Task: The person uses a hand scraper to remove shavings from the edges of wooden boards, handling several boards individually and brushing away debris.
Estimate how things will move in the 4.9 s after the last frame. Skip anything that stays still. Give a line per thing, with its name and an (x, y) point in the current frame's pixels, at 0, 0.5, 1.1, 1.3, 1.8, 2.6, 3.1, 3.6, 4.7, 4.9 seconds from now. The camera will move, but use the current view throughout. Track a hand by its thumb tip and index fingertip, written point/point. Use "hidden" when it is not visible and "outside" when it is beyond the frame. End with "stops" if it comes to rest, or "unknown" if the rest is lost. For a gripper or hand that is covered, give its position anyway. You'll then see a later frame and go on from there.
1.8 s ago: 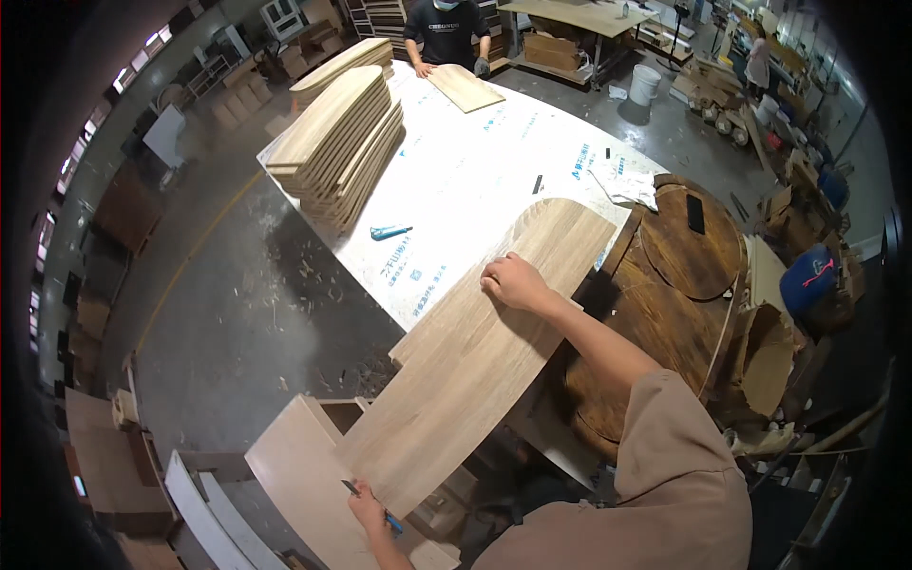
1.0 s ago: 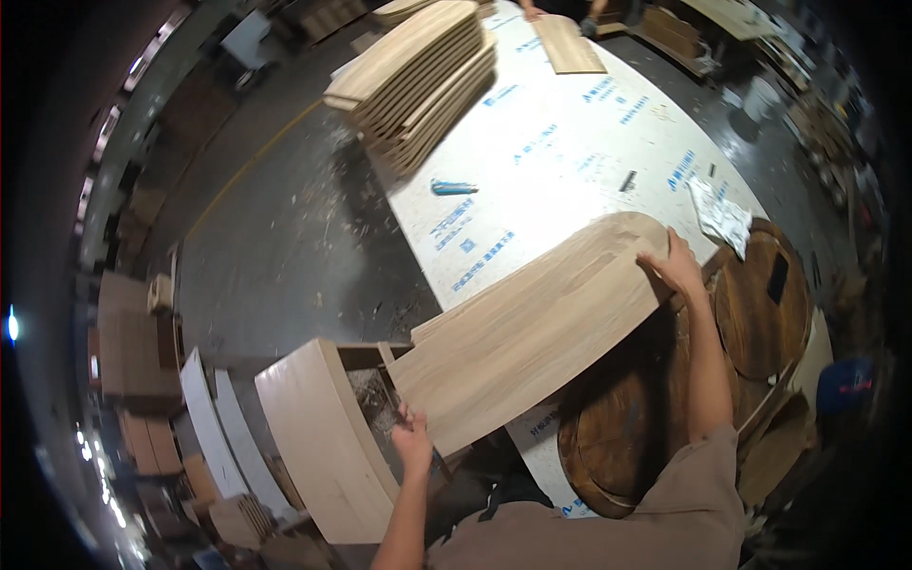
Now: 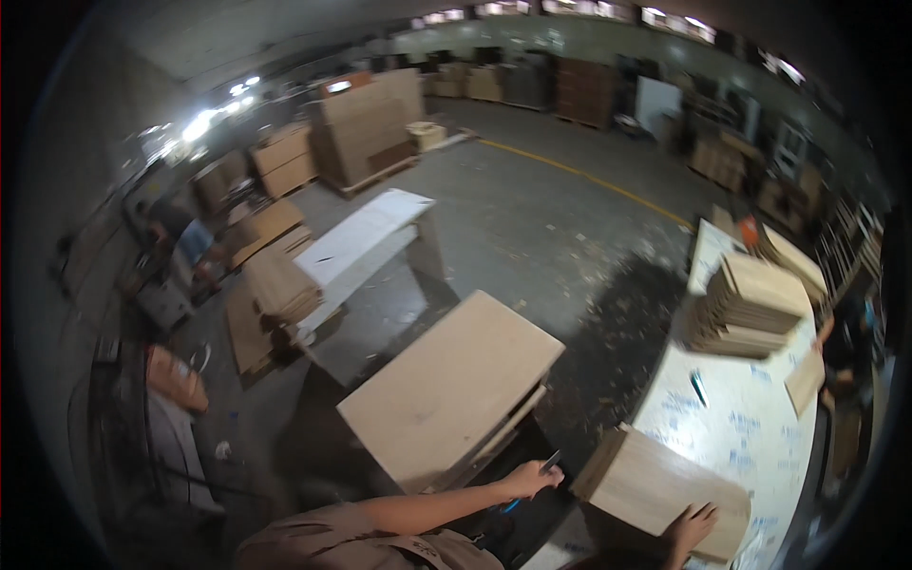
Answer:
blue-handled scraper knife: (533, 482) (348, 499) (280, 417) (290, 392) (274, 321) hidden hidden hidden (366, 362) (371, 369)
wooden board with rounded corner: (278, 281) (278, 281) (278, 281) (278, 281) (278, 281) (298, 280) (318, 273) (354, 384) (421, 420) (430, 425)
left hand: (561, 475)/(556, 477) (361, 482)/(372, 483) (289, 400)/(293, 404) (301, 379)/(305, 383) (280, 316)/(278, 321) (282, 238)/(283, 235) (331, 254)/(335, 258) (359, 312)/(358, 322) (372, 367)/(371, 365) (380, 374)/(384, 362)
right hand: (691, 511)/(713, 506) (449, 449)/(468, 431) (451, 445)/(473, 433) (450, 448)/(471, 436) (401, 364)/(415, 359) (325, 302)/(340, 304) (336, 287)/(347, 285) (428, 442)/(437, 430) (520, 510)/(520, 513) (532, 499)/(532, 494)

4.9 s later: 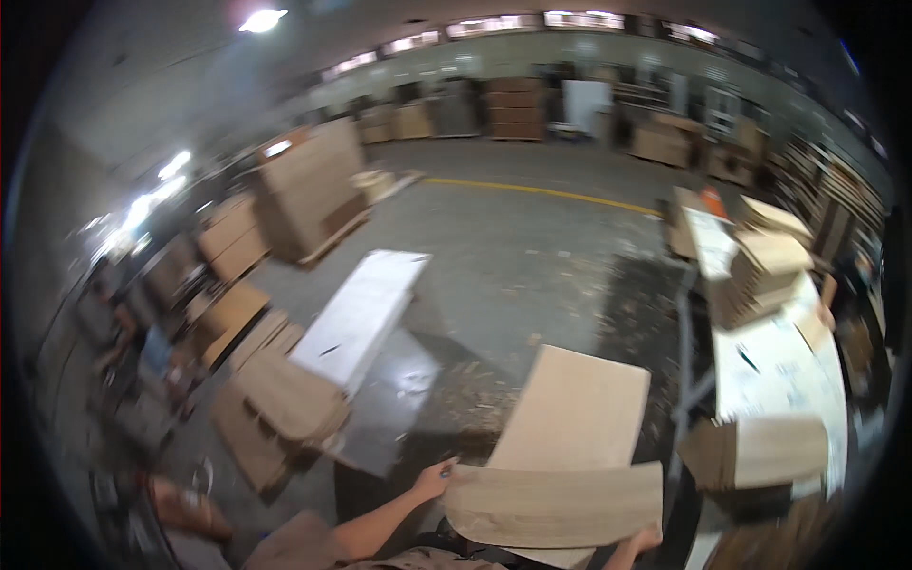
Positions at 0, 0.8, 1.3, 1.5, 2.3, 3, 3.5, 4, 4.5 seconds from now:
blue-handled scraper knife: (446, 470) (450, 479) (436, 472) (425, 475) (431, 476) (447, 481) (456, 480) (413, 478) (410, 534)
wooden board with rounded corner: (556, 504) (530, 494) (535, 491) (540, 491) (545, 494) (549, 497) (545, 510) (527, 488) (544, 499)
left hand: (460, 473)/(455, 457) (462, 477)/(456, 471) (448, 476)/(444, 472) (446, 480)/(441, 477) (439, 480)/(437, 477) (460, 484)/(458, 483) (475, 474)/(475, 475) (432, 453)/(436, 459) (427, 525)/(420, 516)
right hand: (654, 517)/(650, 513) (523, 493)/(552, 476) stops

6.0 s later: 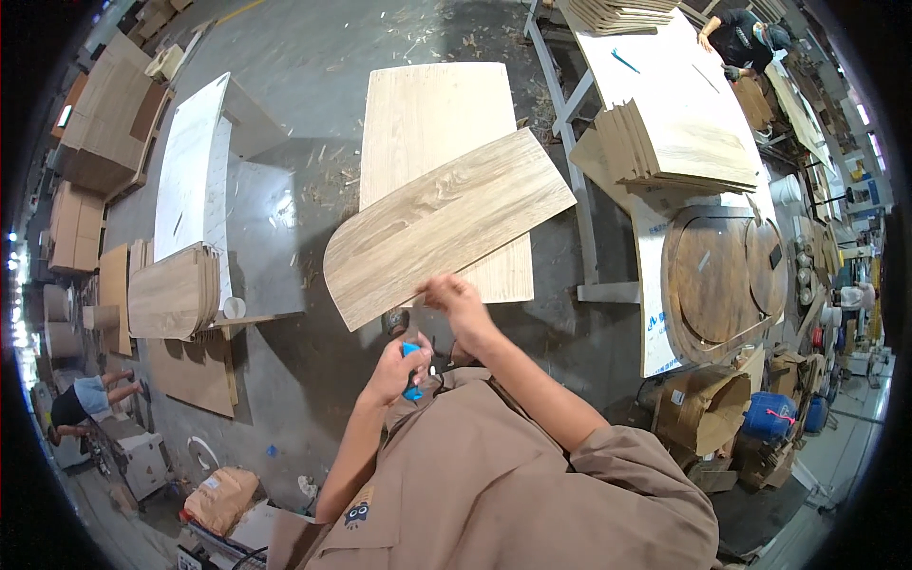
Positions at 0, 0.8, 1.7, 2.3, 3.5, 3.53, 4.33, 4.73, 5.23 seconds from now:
blue-handled scraper knife: (409, 365) (335, 339) (321, 328) (328, 330) (371, 368) (374, 368) (394, 360) (389, 371) (384, 370)
left hand: (428, 348)/(424, 353) (340, 317)/(343, 320) (322, 304)/(324, 311) (334, 304)/(333, 308) (378, 370)/(360, 360) (382, 370)/(363, 359) (407, 365)/(382, 345) (401, 368)/(382, 347) (395, 369)/(378, 344)
right hand: (432, 278)/(421, 287) (551, 202)/(565, 196) (546, 199)/(557, 194) (552, 201)/(569, 201) (439, 215)/(447, 181) (431, 216)/(438, 182) (399, 218)/(400, 188) (398, 225)/(401, 191) (403, 226)/(400, 193)

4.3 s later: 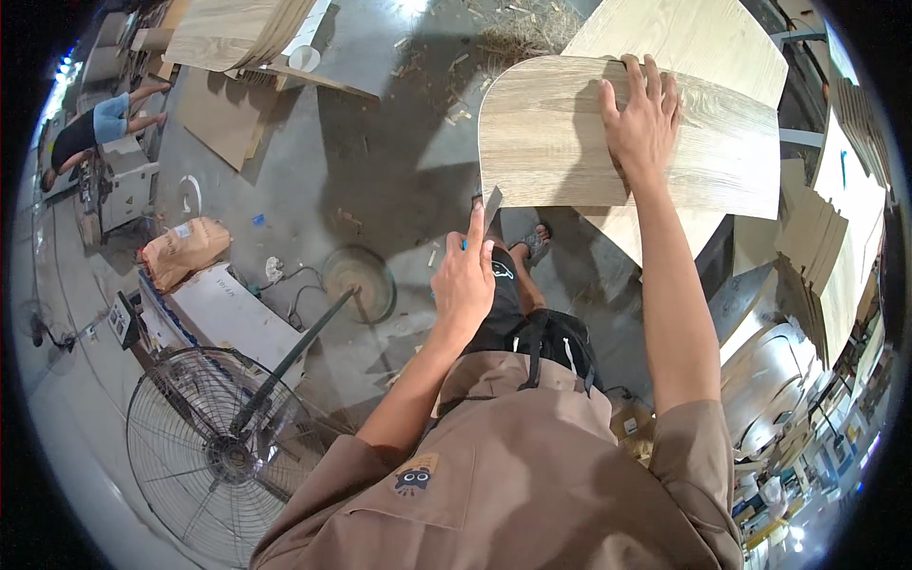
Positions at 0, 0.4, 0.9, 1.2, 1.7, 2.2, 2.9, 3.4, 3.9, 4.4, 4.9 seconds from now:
blue-handled scraper knife: (476, 231) (462, 241) (456, 235) (453, 211) (442, 164) (442, 119) (486, 65) (461, 108) (447, 146) (441, 145) (460, 108)
wooden board with rounded corner: (633, 137) (629, 140) (629, 143) (629, 143) (629, 143) (633, 144) (642, 143) (632, 149) (604, 100) (595, 105) (608, 95)
thin curled edge-banding strip: hidden hidden hidden hidden hidden (449, 182) (474, 157) (461, 203) (469, 235) (457, 241) (465, 214)
left hand: (488, 246)/(476, 205) (479, 245)/(473, 207) (471, 241)/(470, 199) (465, 219)/(468, 177) (457, 175)/(466, 136) (455, 133)/(475, 102) (484, 80)/(523, 67) (470, 130)/(497, 105) (453, 161)/(467, 128) (449, 159)/(466, 128) (469, 125)/(492, 97)
right hand: (604, 84)/(628, 57) (597, 90)/(626, 61) (599, 95)/(623, 62) (603, 99)/(624, 64) (602, 102)/(623, 65) (601, 105)/(622, 68) (600, 105)/(623, 69) (656, 131)/(701, 134) (629, 61)/(667, 53) (628, 68)/(668, 52) (618, 79)/(658, 55)

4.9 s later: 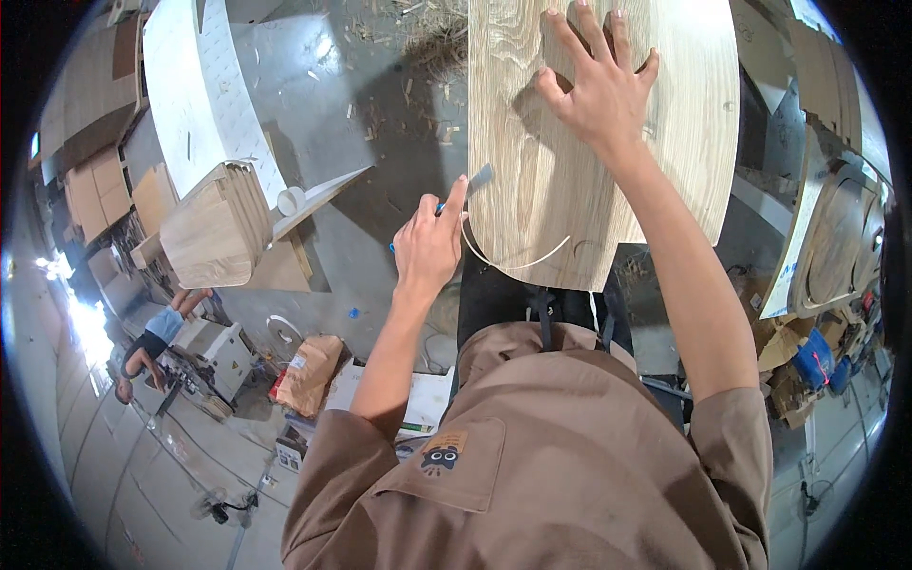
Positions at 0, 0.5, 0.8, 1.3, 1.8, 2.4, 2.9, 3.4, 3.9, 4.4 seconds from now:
blue-handled scraper knife: (443, 208) (439, 122) (439, 59) outside outside (453, 216) (462, 203) (342, 29) outside outside
wooden board with rounded corner: (554, 103) (556, 90) (554, 69) (553, 69) (551, 68) (552, 79) (546, 77) (534, 58) (519, 44) (508, 35)
thin curled edge-banding strip: (510, 268) (550, 131) (568, 100) (572, 105) (570, 70) (480, 54) (457, 117) (437, 176) hidden hidden
left hand: (462, 214)/(460, 178) (455, 130)/(458, 90) (460, 60)/(458, 29) outside outside (468, 201)/(459, 187) (488, 196)/(478, 182) (350, 19)/(350, 19) outside outside
right hand: (551, 76)/(567, 13) (552, 73)/(551, 15) (551, 79)/(552, 18) (548, 86)/(550, 24) (545, 80)/(550, 21) (536, 73)/(534, 17) (550, 39)/(597, 1) (549, 35)/outside (546, 42)/(583, 3) (543, 44)/(580, 2)

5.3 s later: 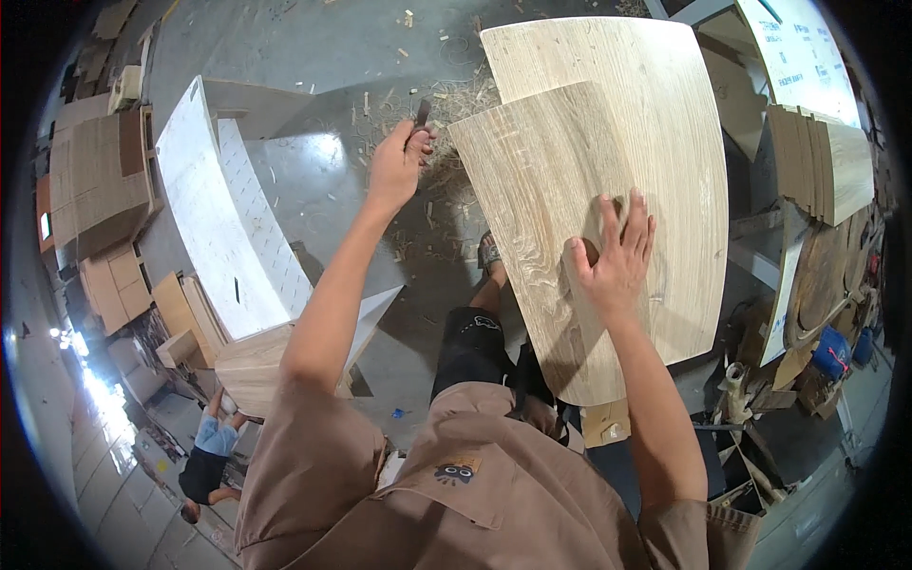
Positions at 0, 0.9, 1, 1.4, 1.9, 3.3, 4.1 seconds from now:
blue-handled scraper knife: (416, 131) (498, 351) (520, 385) (572, 415) (638, 388) (518, 360) (416, 128)
wooden board with rounded corner: (551, 235) (570, 271) (575, 278) (572, 286) hidden (575, 271) (569, 244)
left hand: (418, 131)/(422, 119) (513, 349)/(539, 327) (532, 381)/(550, 359) (586, 402)/(587, 386) (651, 378)/(661, 361) (539, 350)/(534, 348) (439, 111)/(437, 111)
right hand: (578, 237)/(602, 194) (564, 224)/(578, 184) (563, 225)/(579, 182) (567, 231)/(589, 182) unknown

